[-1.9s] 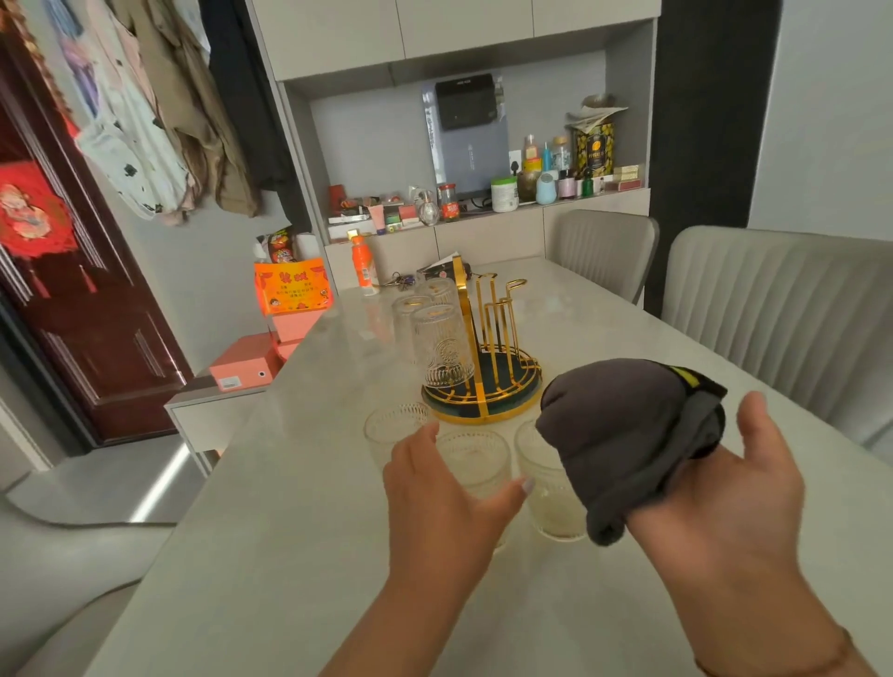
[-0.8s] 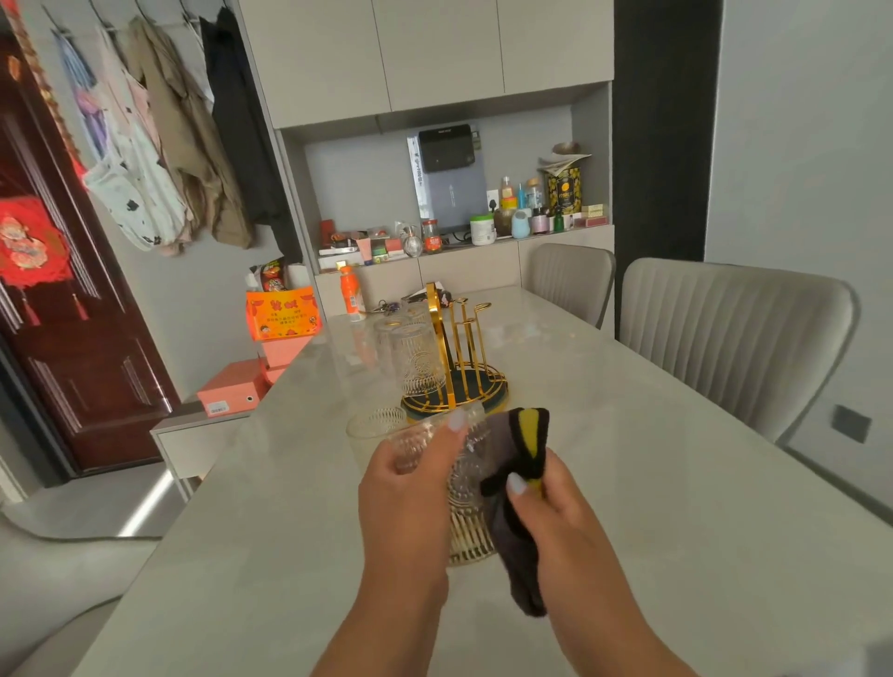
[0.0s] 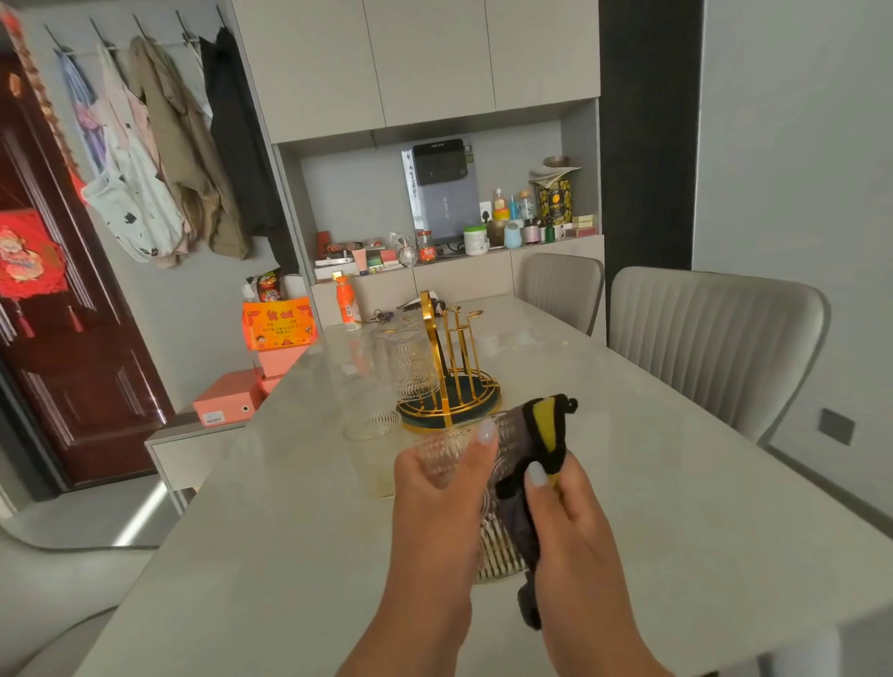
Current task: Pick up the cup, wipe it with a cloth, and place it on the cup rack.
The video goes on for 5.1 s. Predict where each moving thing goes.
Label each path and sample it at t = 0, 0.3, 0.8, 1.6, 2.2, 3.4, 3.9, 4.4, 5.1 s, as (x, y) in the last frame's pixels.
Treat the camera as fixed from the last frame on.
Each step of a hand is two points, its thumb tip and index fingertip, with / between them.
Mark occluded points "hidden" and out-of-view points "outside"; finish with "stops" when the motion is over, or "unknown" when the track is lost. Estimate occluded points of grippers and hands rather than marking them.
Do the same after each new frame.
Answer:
dark gray cloth: (527, 482) (545, 493) (531, 513) (544, 472) (540, 475) (617, 432) (509, 504) (513, 487) (485, 510)
ribbed clear glass cup: (474, 500) (499, 491) (477, 480) (497, 476) (493, 488) (475, 512) (494, 551) (487, 539) (495, 505)
left hand: (498, 426)/(469, 427) (484, 412)/(493, 409) (475, 421)/(474, 403) (474, 431)/(468, 415) (458, 426)/(485, 424) (514, 540)/(495, 464) (551, 587)/(532, 503) (522, 580)/(528, 502) (456, 451)/(507, 557)
right hand: (523, 450)/(507, 419) (544, 429)/(485, 423) (530, 430)/(492, 432) (544, 436)/(523, 403) (547, 438)/(515, 431) (653, 357)/(630, 377) (509, 527)/(509, 540) (557, 642)/(576, 532) (540, 596)/(486, 542)

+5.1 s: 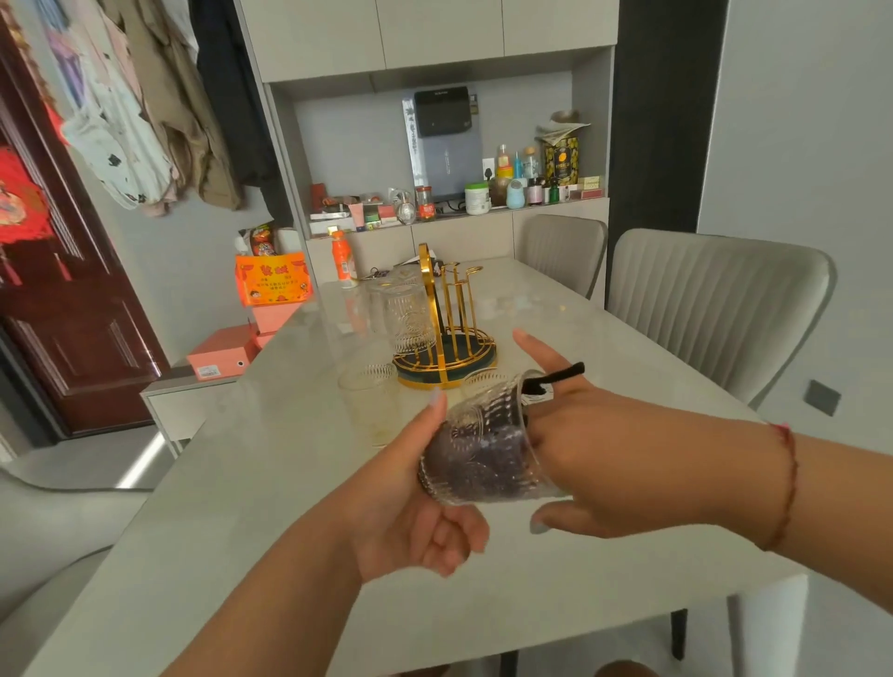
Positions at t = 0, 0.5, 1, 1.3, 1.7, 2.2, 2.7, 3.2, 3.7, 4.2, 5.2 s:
dark gray cloth: (477, 454) (498, 425) (490, 423) (495, 402) (482, 410) (474, 412) (475, 440) (488, 414) (511, 425) (520, 379) (487, 351)
ribbed clear glass cup: (488, 447) (505, 430) (493, 425) (497, 401) (485, 409) (473, 411) (479, 433) (494, 411) (495, 441) (482, 420) (491, 415)
left hand: (451, 394)/(498, 497) (502, 474)/(480, 392) (470, 402)/(484, 389) (482, 417)/(476, 370) (489, 444)/(463, 381) (463, 400)/(464, 378) (459, 394)/(490, 407) (512, 488)/(468, 364) (510, 499)/(479, 394) (516, 475)/(463, 383) (551, 477)/(524, 412)
right hand: (528, 534)/(478, 483) (540, 472)/(473, 464) (522, 570)/(438, 451) (529, 526)/(463, 444) (529, 528)/(460, 460) (507, 580)/(419, 435) (514, 593)/(425, 463) (499, 495)/(456, 447) (525, 504)/(502, 472) (508, 340)/(527, 394) (454, 326)/(513, 369)

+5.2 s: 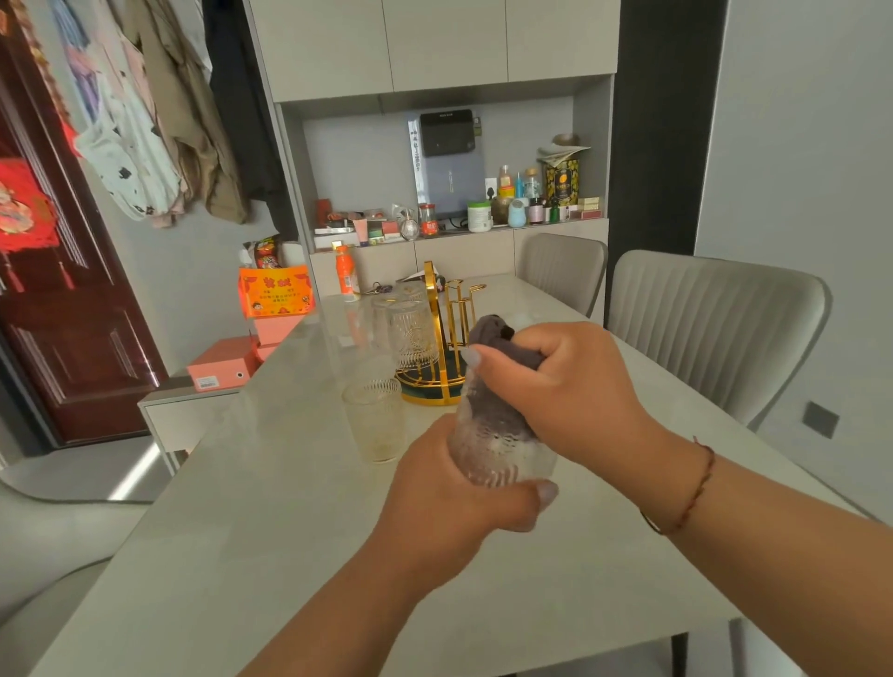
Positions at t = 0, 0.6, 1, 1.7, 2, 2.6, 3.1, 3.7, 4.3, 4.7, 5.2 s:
dark gray cloth: (497, 370) (479, 376) (496, 374) (491, 368) (564, 352) (557, 426) (510, 484) (519, 479) (553, 460) (558, 452) (565, 416)
ribbed clear glass cup: (500, 433) (489, 449) (501, 448) (487, 456) (442, 433) (449, 408) (432, 393) (432, 397) (456, 414) (427, 406) (486, 462)
left hand: (559, 495)/(532, 430) (546, 482)/(515, 414) (524, 458)/(533, 414) (500, 461)/(539, 430) (447, 458)/(480, 398) (494, 437)/(457, 373) (484, 420)/(425, 356) (487, 427)/(422, 356) (516, 459)/(450, 359) (479, 436)/(420, 367) (502, 483)/(505, 417)
right hand: (466, 344)/(521, 387) (439, 362)/(507, 398) (461, 346)/(512, 382) (481, 356)/(512, 384) (608, 295)/(575, 296) (576, 423)/(534, 404) (554, 441)/(490, 443) (566, 427)/(493, 444) (586, 416)/(527, 398) (612, 417)/(546, 390) (542, 419)/(528, 402)

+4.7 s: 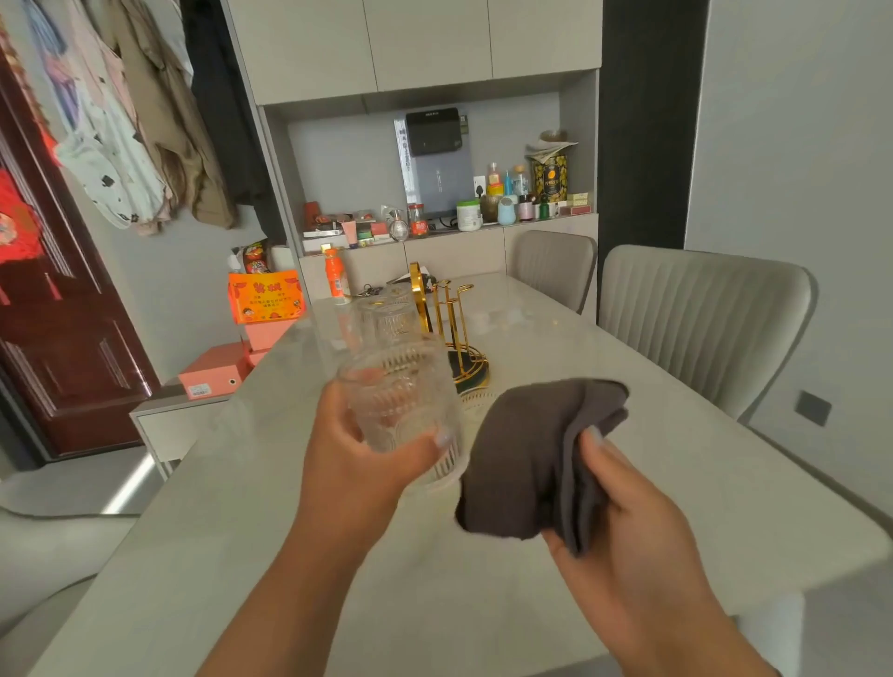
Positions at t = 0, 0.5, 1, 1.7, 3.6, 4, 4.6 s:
dark gray cloth: (537, 458) (544, 421) (569, 392) (561, 368) hidden hidden (545, 368)
ribbed clear glass cup: (406, 413) (466, 470) (494, 424) (461, 362) (442, 287) (441, 297) (442, 304)
left hand: (459, 442)/(398, 374) (481, 492)/(487, 421) (520, 489)/(463, 415) (417, 369)/(430, 360) (462, 273)/(438, 267) (452, 290)/(437, 267) (446, 279)/(439, 260)
right hand: (590, 421)/(526, 394) (519, 424)/(506, 407) (555, 380)/(540, 379) (575, 346)/(546, 342) unknown

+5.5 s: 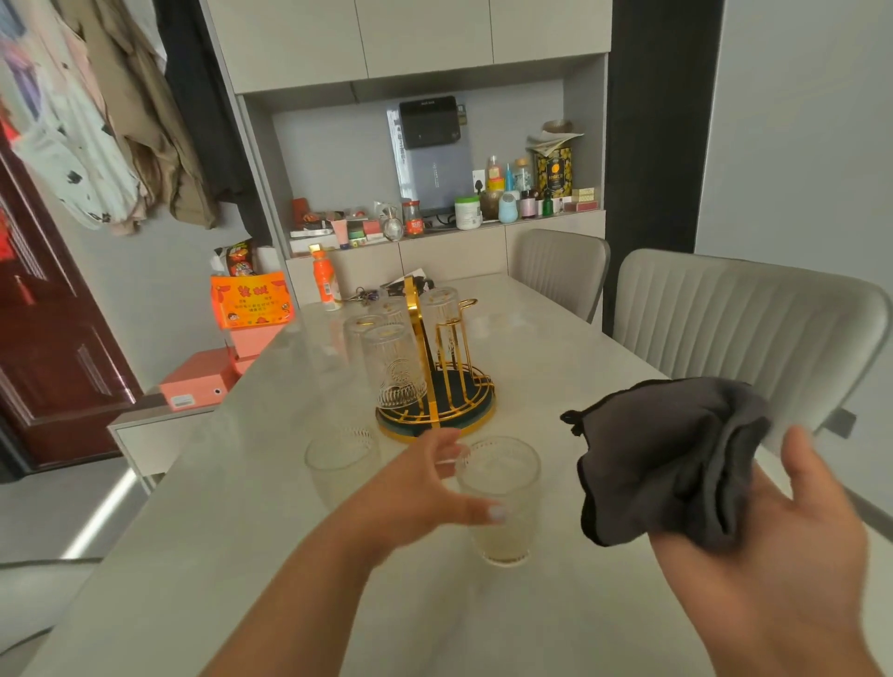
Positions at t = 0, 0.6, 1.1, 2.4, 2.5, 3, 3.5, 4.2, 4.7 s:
dark gray cloth: (670, 458) (547, 534) (558, 518) (626, 557) (629, 558) (608, 526) (599, 545) (607, 537) (571, 573)
ribbed clear glass cup: (500, 500) (480, 487) (480, 493) (519, 542) (526, 528) (516, 528) (516, 553) (458, 533) (481, 598)
left hand: (518, 531)/(471, 434) (520, 446)/(509, 474) (513, 454)/(506, 449) (566, 577)/(547, 469) (524, 520)/(514, 460) (533, 546)/(530, 458) outside/(536, 474) (531, 629)/(491, 483) outside/(537, 586)
right hand: (773, 437)/(657, 393) (506, 544)/(509, 505) (541, 503)/(512, 505) (609, 504)/(563, 452) (626, 502)/(600, 471) (620, 502)/(542, 446) (624, 518)/(528, 465) (654, 465)/(599, 474) (547, 580)/(522, 590)

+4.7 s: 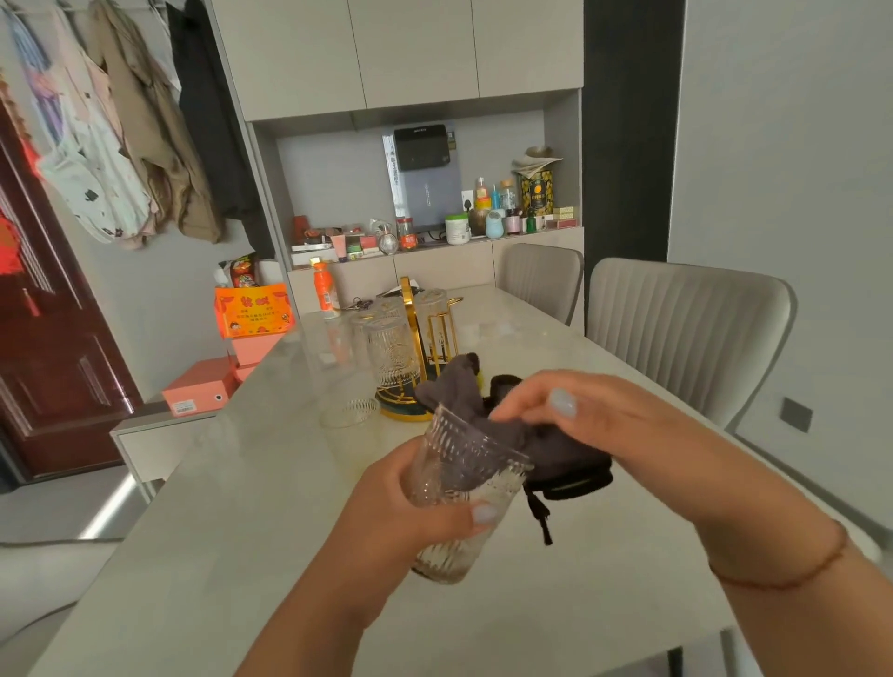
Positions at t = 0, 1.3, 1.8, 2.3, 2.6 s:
dark gray cloth: (513, 440) (471, 470) (483, 459) (498, 469) (476, 464)
ribbed clear glass cup: (460, 496) (464, 478) (478, 456) (490, 463) (486, 459)
left hand: (500, 534)/(493, 455) (427, 418)/(495, 498) (492, 479)/(468, 412) (473, 443)/(475, 418) (452, 406)/(481, 451)
right hand: (497, 441)/(483, 457) (502, 529)/(481, 503) (503, 545)/(441, 457) (520, 570)/(423, 458) (527, 570)/(441, 458)

